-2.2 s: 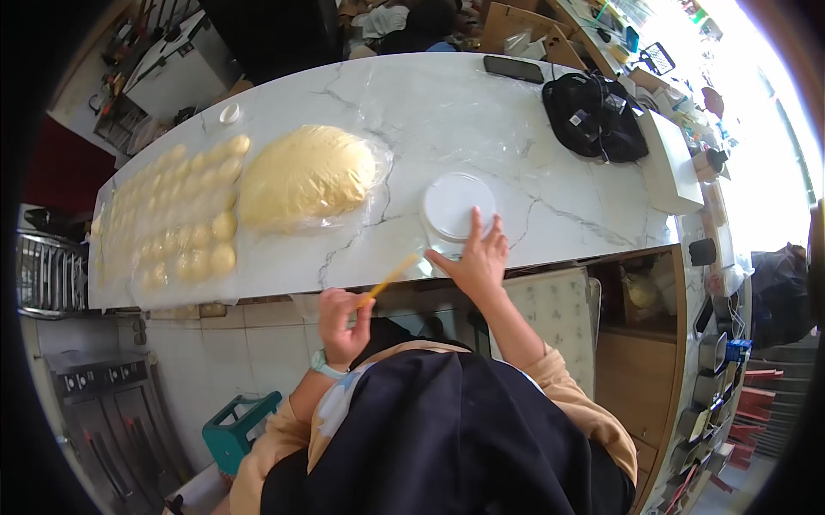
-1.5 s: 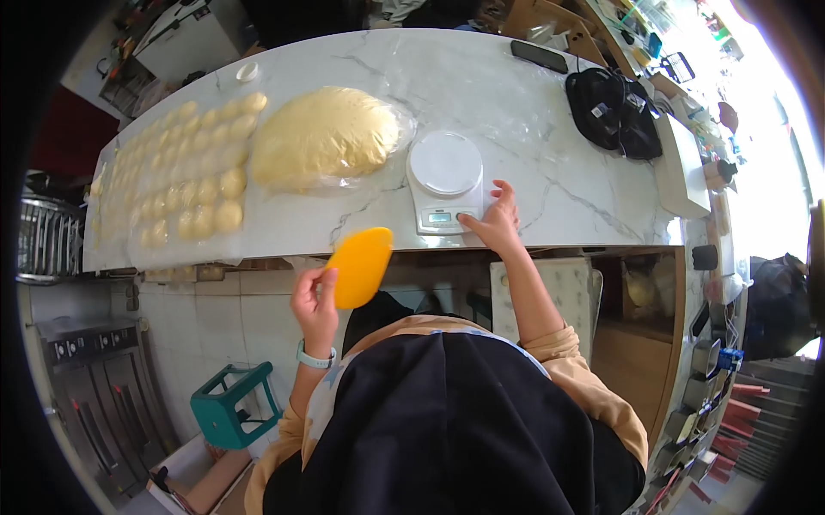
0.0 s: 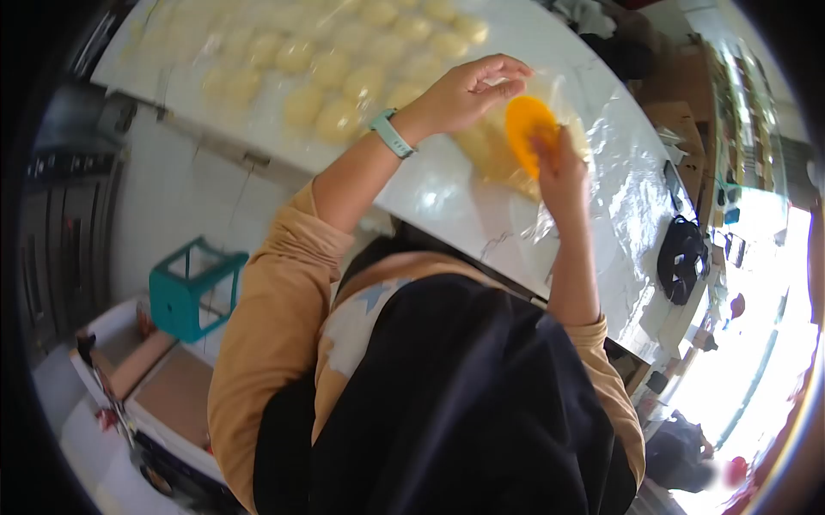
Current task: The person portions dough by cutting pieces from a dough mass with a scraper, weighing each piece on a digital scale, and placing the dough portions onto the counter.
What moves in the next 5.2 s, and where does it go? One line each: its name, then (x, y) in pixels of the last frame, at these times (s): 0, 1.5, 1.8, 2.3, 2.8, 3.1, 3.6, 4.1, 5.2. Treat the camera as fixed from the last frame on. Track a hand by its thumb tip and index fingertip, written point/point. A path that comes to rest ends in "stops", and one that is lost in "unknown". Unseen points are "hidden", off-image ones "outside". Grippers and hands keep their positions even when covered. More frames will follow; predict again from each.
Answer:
orange plastic dough scraper: (530, 133) (471, 138) (490, 133) (528, 219) (643, 308) (652, 337) (650, 318) (490, 209) (642, 339)
clear plastic dough wrap: (528, 93) (520, 151) stops
long strip of dough: hidden (462, 180) (476, 188) (453, 251) (536, 243) (537, 242) (522, 223) (527, 221) (533, 228)
left hand: (520, 91)/(520, 87) (477, 200)/(470, 171) (490, 213)/(485, 169) (458, 268)/(467, 250) (526, 263)/(537, 236) (538, 272)/(561, 239) (552, 262)/(565, 221) (471, 257)/(473, 230) (548, 259)/(558, 238)
right hand: (532, 148)/(543, 135) (489, 167)/(490, 150) (508, 162)/(509, 144) (533, 229)/(543, 218) (638, 311)/(649, 311) (649, 339)/(656, 341) (648, 319)/(655, 320) (496, 245)/(500, 210) (642, 343)/(646, 345)

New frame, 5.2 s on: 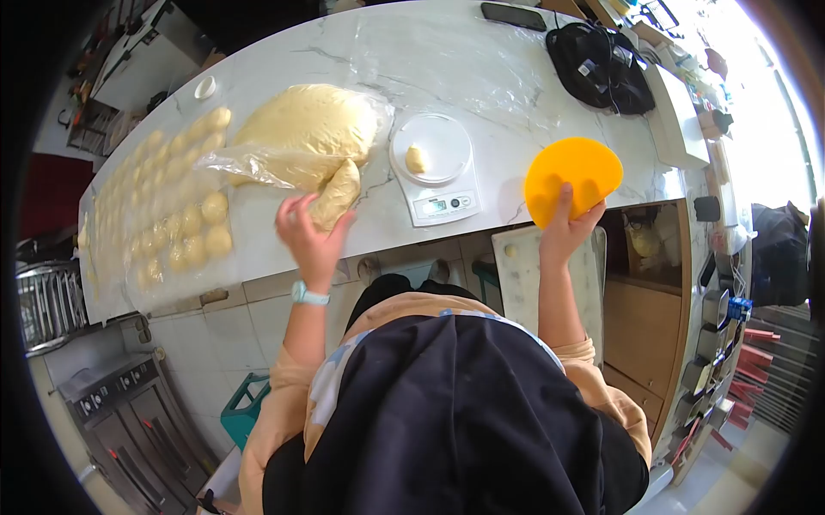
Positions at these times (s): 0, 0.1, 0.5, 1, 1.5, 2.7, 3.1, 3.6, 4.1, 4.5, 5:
orange plastic dough scraper: (572, 180) (580, 179) (343, 199) (328, 223) (544, 174) (539, 119) (567, 124) (353, 193) (527, 161) (558, 176) (517, 120)
long strip of dough: (335, 196) (331, 204) (322, 217) (328, 202) stops
left hand: (349, 211)/(312, 194) (336, 232)/(296, 217) (319, 248)/(310, 249) (316, 243)/(310, 242) (366, 155)/(374, 149) (414, 156)/(408, 146) (400, 169)/(394, 164) (376, 229)/(370, 222) (401, 162)/(400, 152) (360, 215)/(358, 213) (417, 172)/(415, 154)
right hand: (571, 186)/(592, 182) (579, 184)/(599, 181) (364, 228)/(364, 203) (348, 244)/(343, 225) (540, 182)/(560, 178) (548, 116)/(546, 119) (571, 128)/(572, 124) (372, 214)/(379, 204) (533, 168)/(541, 167) (568, 175)/(568, 168) (528, 113)/(528, 113)

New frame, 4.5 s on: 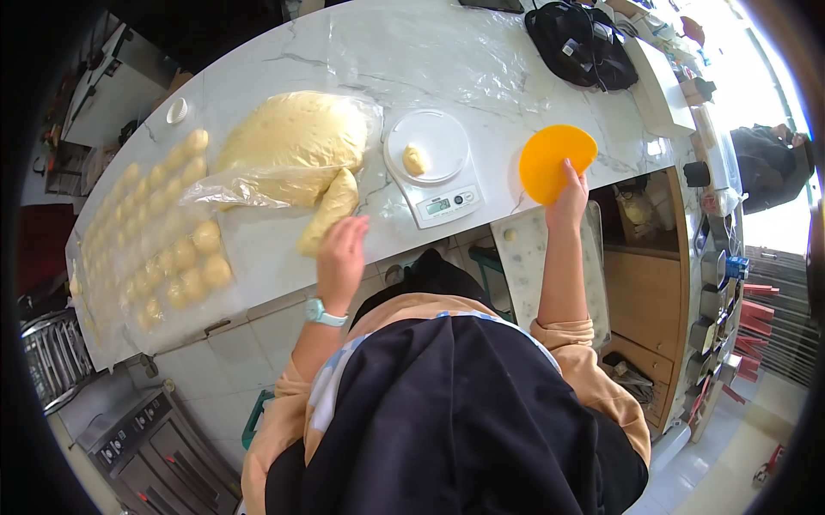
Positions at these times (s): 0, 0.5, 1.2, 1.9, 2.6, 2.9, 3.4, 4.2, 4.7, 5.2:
orange plastic dough scraper: (557, 162) (508, 107) (546, 50) (552, 121) (296, 262) (418, 183) (515, 118) (473, 141) (460, 152) (448, 169)
small dough piece: (415, 160) (419, 158) (482, 115) (524, 90) stops
small dough piece: hidden hidden hidden hidden hidden (331, 282) (432, 142) stops
clear plastic sheet: (425, 54) (425, 54) (467, 43) (436, 59) stops
left hand: (365, 227)/(363, 224) (421, 176)/(417, 158) (531, 86)/(534, 79) (327, 225)/(286, 221) (313, 273)/(299, 260) (337, 289)/(329, 274) (433, 174)/(406, 142) (299, 247)/(296, 245) (268, 277)/(278, 268) (312, 301)/(324, 287)
right hand: (568, 160)/(566, 153) (519, 99)/(518, 99) (565, 47)/(546, 45) (564, 117)/(559, 109) (321, 274)/(309, 255) (422, 199)/(436, 171) (524, 130)/(547, 112) (479, 149)/(506, 126) (466, 160)/(494, 134) (455, 178)/(481, 151)

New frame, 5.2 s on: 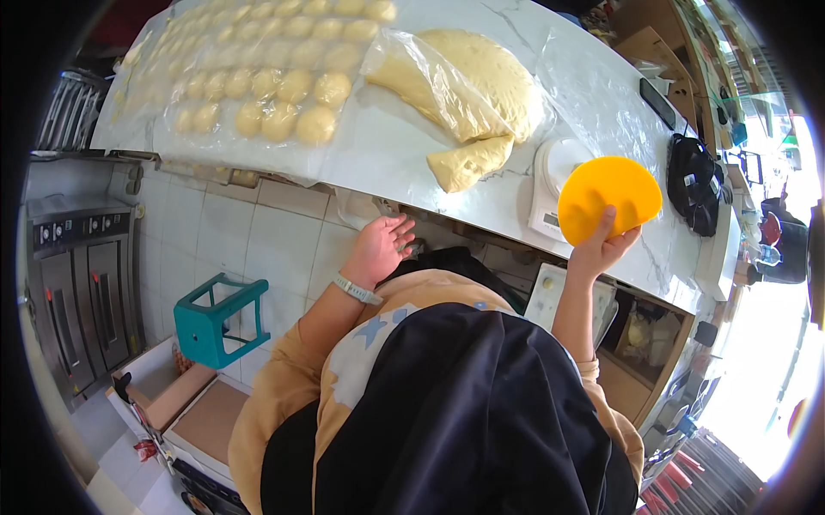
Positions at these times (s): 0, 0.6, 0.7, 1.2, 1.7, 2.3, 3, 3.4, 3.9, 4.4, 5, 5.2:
orange plastic dough scraper: (608, 201) (614, 221) (615, 220) (604, 211) (616, 229) (637, 258) (554, 186) (459, 176) (664, 219) (671, 255) (675, 258) (682, 273)
long strip of dough: (468, 162) (468, 162) (468, 162) (468, 162) (473, 161) (482, 161) (482, 161) (482, 161) (482, 161) (494, 162) hidden hidden
left hand: (393, 219)/(408, 215) (404, 224)/(396, 229) (410, 206)/(402, 207) (432, 192)/(430, 186) (441, 162)/(436, 159) (409, 208)/(423, 204) (454, 192)/(442, 188) (454, 203)/(446, 201) (578, 179)/(580, 165) (489, 181)/(484, 163) (571, 159)/(574, 150) (595, 168)/(596, 161)
right hand: (615, 211)/(634, 207) (620, 231)/(635, 227) (620, 231)/(637, 227) (609, 220)/(628, 218) (620, 239)/(638, 238) (636, 269)/(651, 270) (555, 203)/(565, 183) (472, 197)/(477, 176) (667, 226)/(674, 225) (675, 260)/(680, 260) (678, 264)/(682, 264) (684, 279)/(688, 280)

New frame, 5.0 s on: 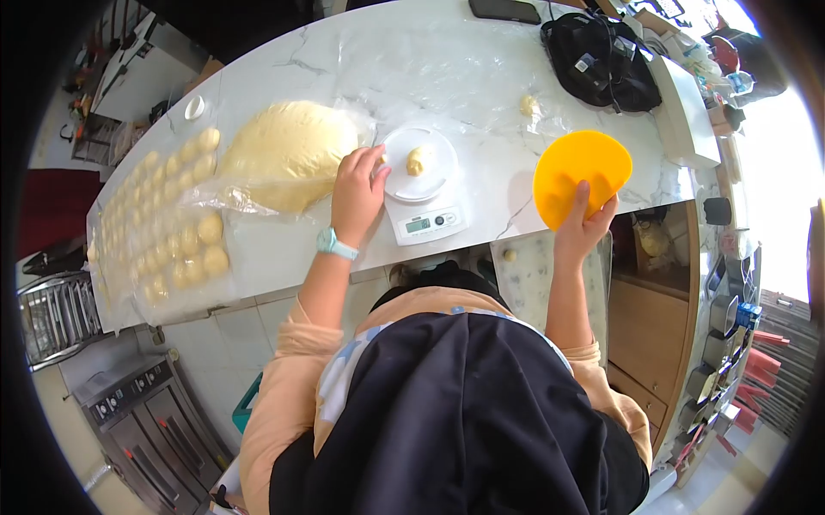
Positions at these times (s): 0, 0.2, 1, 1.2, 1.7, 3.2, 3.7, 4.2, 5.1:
orange plastic dough scraper: (581, 178) (608, 187) (635, 220) (629, 210) (629, 207) (565, 188) (623, 188) (623, 176) (566, 156)
long strip of dough: hidden hidden hidden hidden (350, 232) (350, 232) (350, 232) (350, 232) (341, 218)
small dough piece: (416, 161) (416, 161) (463, 148) (498, 170) (495, 103) stops
clear plastic sheet: (436, 72) (436, 72) (436, 72) (436, 72) (436, 72) (436, 72) (481, 30) (471, 68) (438, 73)
left hand: (382, 165)/(381, 153) (410, 154)/(411, 144) (472, 151)/(483, 134) (512, 161)/(507, 159) (467, 134)/(466, 104) (438, 146)/(419, 115) (467, 58)/(465, 54) (475, 104)/(475, 93) (329, 245)/(320, 239)
right hand: (586, 184)/(600, 178) (612, 195)/(624, 190) (639, 227)/(646, 225) (635, 217)/(641, 213) (636, 214)/(643, 210) (561, 198)/(577, 193) (624, 195)/(633, 195) (623, 181)/(631, 181) (564, 167)/(592, 162)

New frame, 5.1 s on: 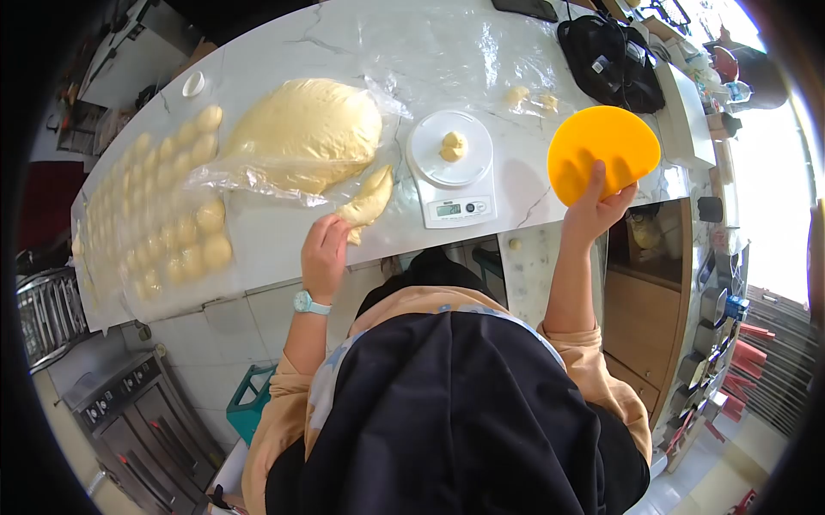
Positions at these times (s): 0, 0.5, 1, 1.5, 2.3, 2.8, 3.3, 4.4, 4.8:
orange plastic dough scraper: (602, 154) (537, 177) (451, 213) (422, 218) (551, 229) (403, 220) (514, 175) (378, 224) (471, 227)
small dough piece: (452, 145) (455, 146) (408, 237) (379, 217) (449, 149) (449, 149) (449, 149) (370, 257) (417, 158)
left hand: (353, 230)/(344, 224) (432, 167)/(451, 145) (418, 252)/(405, 226) (391, 219)/(383, 211) (445, 249)/(445, 241) (399, 241)/(396, 233) (417, 215)/(406, 191) (376, 262)/(372, 249) (371, 137)/(408, 145)
right hand: (601, 164)/(623, 162) (533, 192)/(557, 179) (459, 226)/(473, 204) (427, 240)/(436, 224) (550, 240)/(571, 232) (413, 247)/(420, 224) (513, 192)/(529, 176) (389, 249)/(399, 219) (471, 239)/(502, 219)

